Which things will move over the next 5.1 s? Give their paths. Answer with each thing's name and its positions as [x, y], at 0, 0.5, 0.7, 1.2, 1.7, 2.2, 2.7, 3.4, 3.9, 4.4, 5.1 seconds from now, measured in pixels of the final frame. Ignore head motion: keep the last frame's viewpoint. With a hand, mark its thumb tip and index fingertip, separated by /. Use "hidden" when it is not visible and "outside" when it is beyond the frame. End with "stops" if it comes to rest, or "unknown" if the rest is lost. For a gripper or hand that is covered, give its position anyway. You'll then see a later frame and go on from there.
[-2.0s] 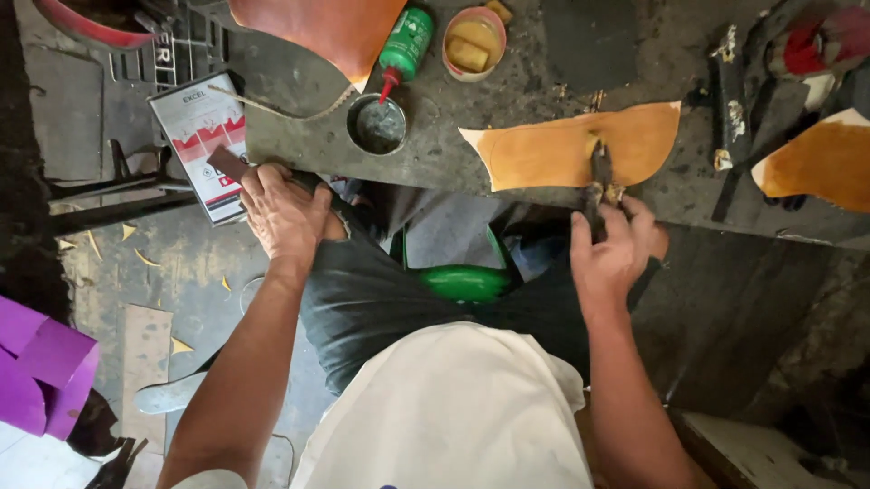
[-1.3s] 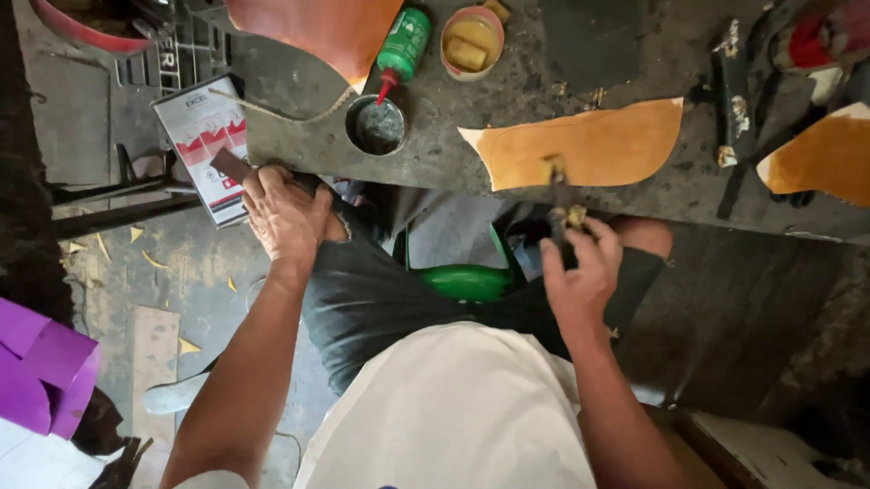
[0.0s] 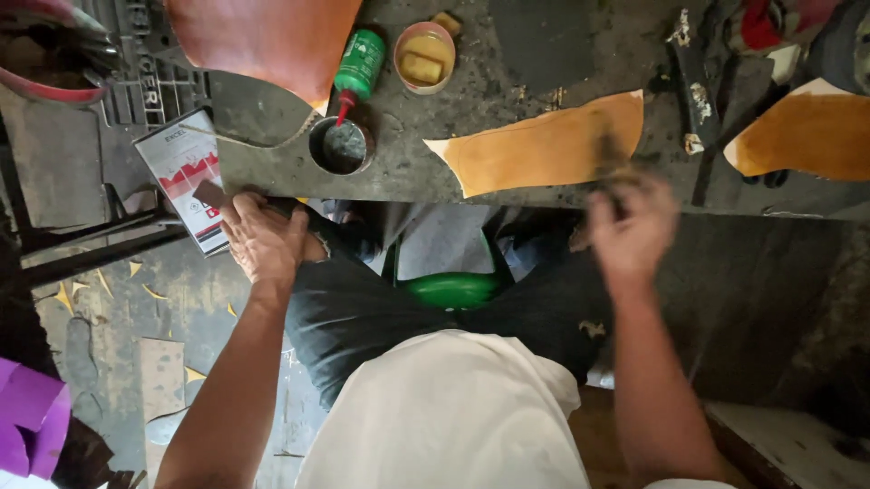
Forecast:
black clamp tool with sponge dauber: [610, 166] [616, 151] [630, 148] [582, 168] [630, 153] [536, 181] [494, 195] [496, 189] [530, 203] [629, 195] [566, 210]
right hand: [591, 191]/[607, 189] [597, 181]/[616, 175] [610, 178]/[634, 173] [572, 202]/[591, 189] [606, 180]/[628, 178] [519, 215]/[531, 207] [491, 225]/[506, 213] [493, 229]/[507, 217] [525, 239]/[539, 229] [612, 226]/[629, 224] [549, 235]/[564, 233]

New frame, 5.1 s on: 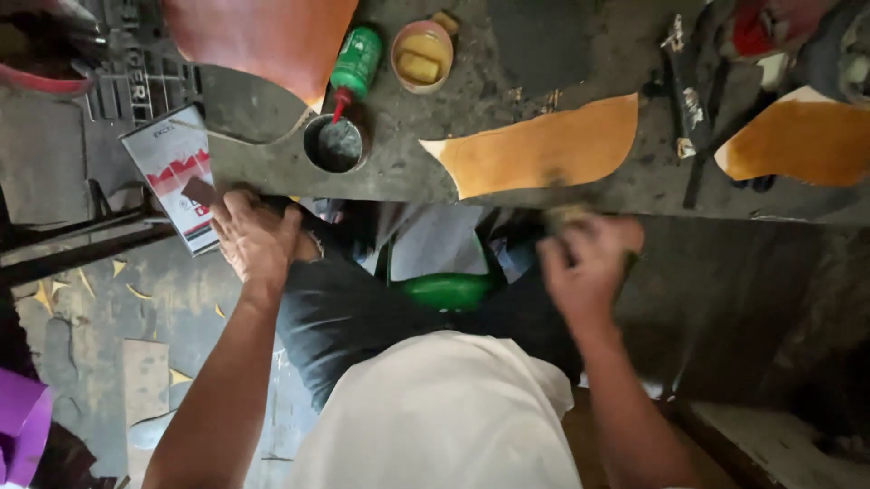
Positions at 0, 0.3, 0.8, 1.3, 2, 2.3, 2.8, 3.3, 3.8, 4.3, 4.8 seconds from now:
black clamp tool with sponge dauber: [561, 212] [557, 201] [523, 201] [512, 184] [503, 176] [520, 184] [535, 179] [515, 223] [619, 203] [619, 184] [598, 168]
right hand: [544, 237]/[559, 234] [537, 238]/[554, 231] [513, 232]/[529, 227] [505, 220]/[523, 211] [503, 206]/[511, 197] [515, 215]/[530, 208] [522, 210]/[538, 205] [514, 255]/[526, 248] [595, 229]/[613, 229] [601, 206]/[623, 207] [580, 192]/[596, 188]

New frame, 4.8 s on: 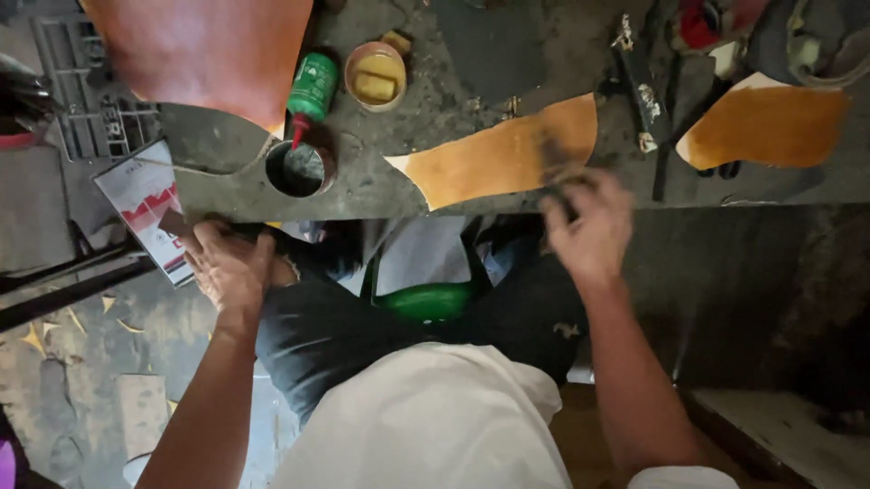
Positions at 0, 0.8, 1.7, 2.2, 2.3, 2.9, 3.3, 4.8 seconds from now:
black clamp tool with sponge dauber: [557, 170] [490, 194] [605, 164] [572, 181] [613, 167] [610, 156] [553, 177] [544, 223]
left hand: [267, 238]/[223, 231] [267, 235]/[221, 234] [272, 231]/[217, 226] [269, 238]/[219, 232] [270, 239]/[221, 231] [243, 232]/[198, 215] [272, 232]/[205, 228] [270, 235]/[202, 226]
right hand: [542, 194]/[557, 189] [489, 230]/[499, 215] [585, 193]/[604, 190] [561, 216]/[580, 207] [594, 192]/[613, 190] [586, 185]/[607, 184] [536, 204]/[550, 196] [537, 251]/[554, 244]

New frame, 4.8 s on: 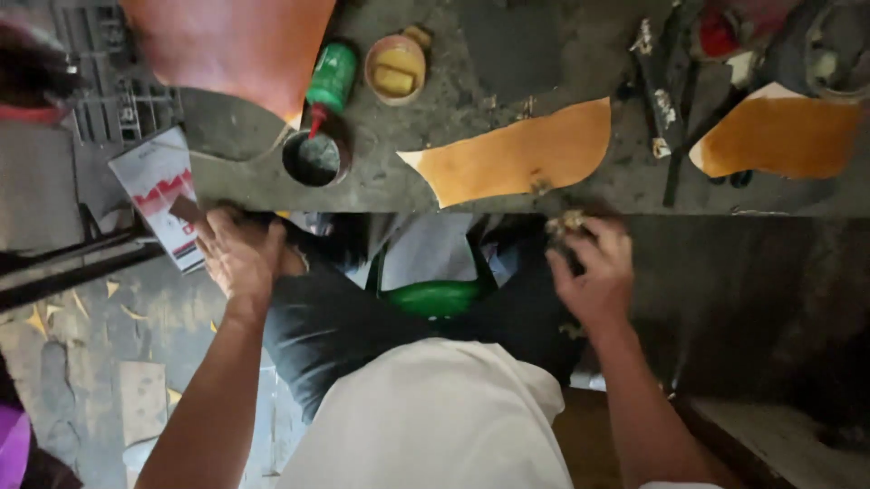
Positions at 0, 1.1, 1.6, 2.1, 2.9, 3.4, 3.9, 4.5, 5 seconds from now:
black clamp tool with sponge dauber: [556, 221] [456, 205] [498, 228] [568, 201] [536, 193] [508, 215] [535, 185] [525, 230] [479, 247]
left hand: [282, 223]/[215, 211] [279, 228]/[237, 223] [276, 226]/[234, 223] [281, 225]/[229, 219] [278, 227]/[234, 221] stops
right hand: [548, 249]/[565, 243] [455, 237]/[467, 223] [493, 258]/[505, 251] [553, 231]/[567, 227] [527, 224]/[541, 227] [510, 245]/[521, 240] [517, 216]/[531, 215] [514, 258]/[528, 252] [479, 273]/[493, 264]

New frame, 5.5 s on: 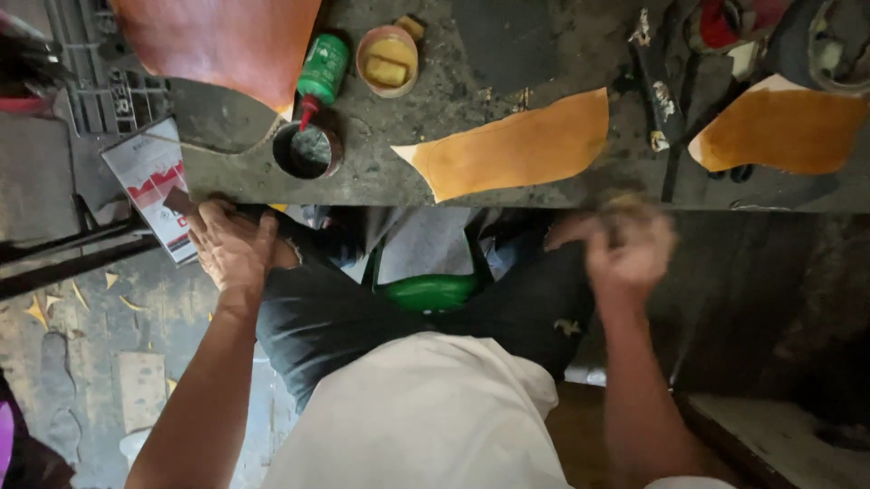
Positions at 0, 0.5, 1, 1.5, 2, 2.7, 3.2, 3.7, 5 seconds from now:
black clamp tool with sponge dauber: [612, 206] [556, 184] [496, 200] [523, 172] [589, 175] [680, 239] [655, 231] [653, 223] outside
long tan leather piece with pointed white tip: [507, 148] [507, 148] [507, 148] [507, 148] [507, 148] [507, 148] [511, 151] [523, 158] [480, 136]
left hand: [271, 216]/[228, 210] [272, 220]/[229, 212] [275, 220]/[232, 216] [270, 219]/[230, 217] [273, 220]/[230, 217] [447, 226]/[438, 183] [481, 217]/[499, 136] [504, 218]/[528, 135] [402, 230]/[400, 190]
right hand: [603, 227]/[619, 228] [543, 218]/[553, 213] [501, 234]/[513, 223] [507, 205]/[522, 198] [564, 204]/[583, 203] [668, 256]/[648, 267] [618, 248]/[636, 251] [622, 243]/[637, 243] outside

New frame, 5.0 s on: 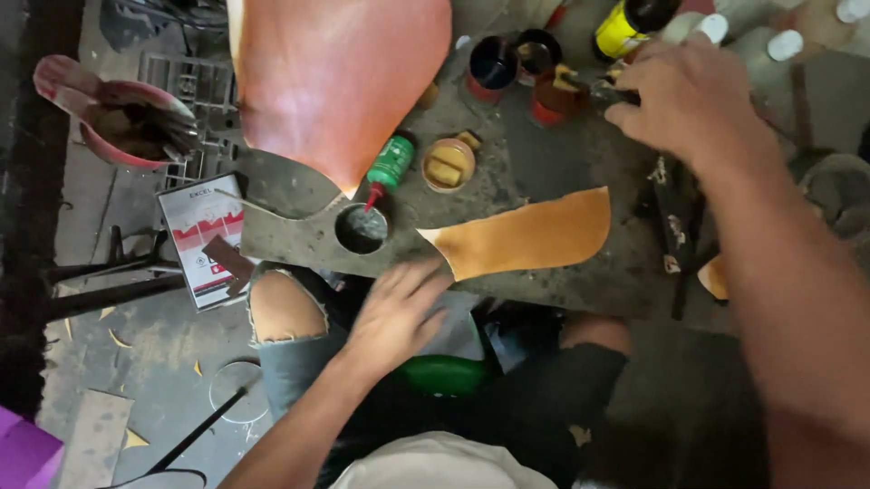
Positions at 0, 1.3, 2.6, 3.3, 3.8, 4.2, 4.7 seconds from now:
black clamp tool with sponge dauber: [602, 90] [571, 101] [524, 253] [488, 268] [549, 253] [623, 244] [473, 290]
left hand: [444, 315]/[450, 279] [312, 287]/[308, 284] [324, 279]/[314, 286] stops
right hand: [618, 109]/[620, 68] [580, 108]/[591, 88] [528, 284]/[545, 271] [479, 296]/[494, 284] [542, 279]/[560, 273] [609, 260]/[628, 260] [467, 321]/[482, 307]

